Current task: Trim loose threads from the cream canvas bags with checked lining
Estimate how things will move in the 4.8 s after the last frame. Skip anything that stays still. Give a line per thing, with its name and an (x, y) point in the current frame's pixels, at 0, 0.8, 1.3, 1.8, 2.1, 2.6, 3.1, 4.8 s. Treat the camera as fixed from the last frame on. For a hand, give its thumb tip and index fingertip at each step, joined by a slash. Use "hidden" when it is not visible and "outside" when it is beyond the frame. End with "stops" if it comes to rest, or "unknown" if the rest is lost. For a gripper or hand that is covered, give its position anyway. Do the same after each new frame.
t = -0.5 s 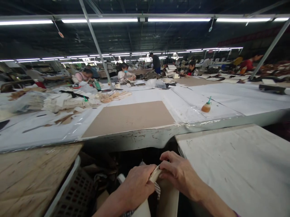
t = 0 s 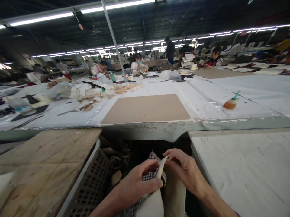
cream canvas bag: (164, 193) (138, 194) (154, 194) (156, 195) (154, 195) (155, 195) (161, 197) (152, 198)
left hand: (162, 185)/(165, 166) (123, 189)/(131, 183) (138, 185)/(140, 186) (139, 186)/(136, 192) (140, 184)/(141, 189) (147, 180)/(141, 188) (156, 177)/(153, 186) (167, 175)/(168, 183)
right hand: (169, 160)/(169, 164) (160, 155)/(162, 161) (168, 177)/(170, 185) (170, 173)/(172, 182) (169, 170)/(170, 177) (169, 172)/(171, 180) (170, 179)/(173, 187) (174, 190)/(169, 189)

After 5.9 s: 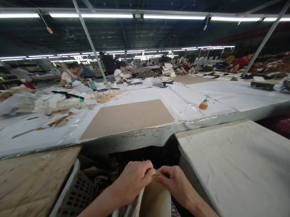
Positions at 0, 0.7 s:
cream canvas bag: (150, 198) (151, 206)
left hand: (150, 171)/(151, 179) (151, 179)/(149, 191)
right hand: (156, 176)/(160, 187) (157, 186)/(161, 201)

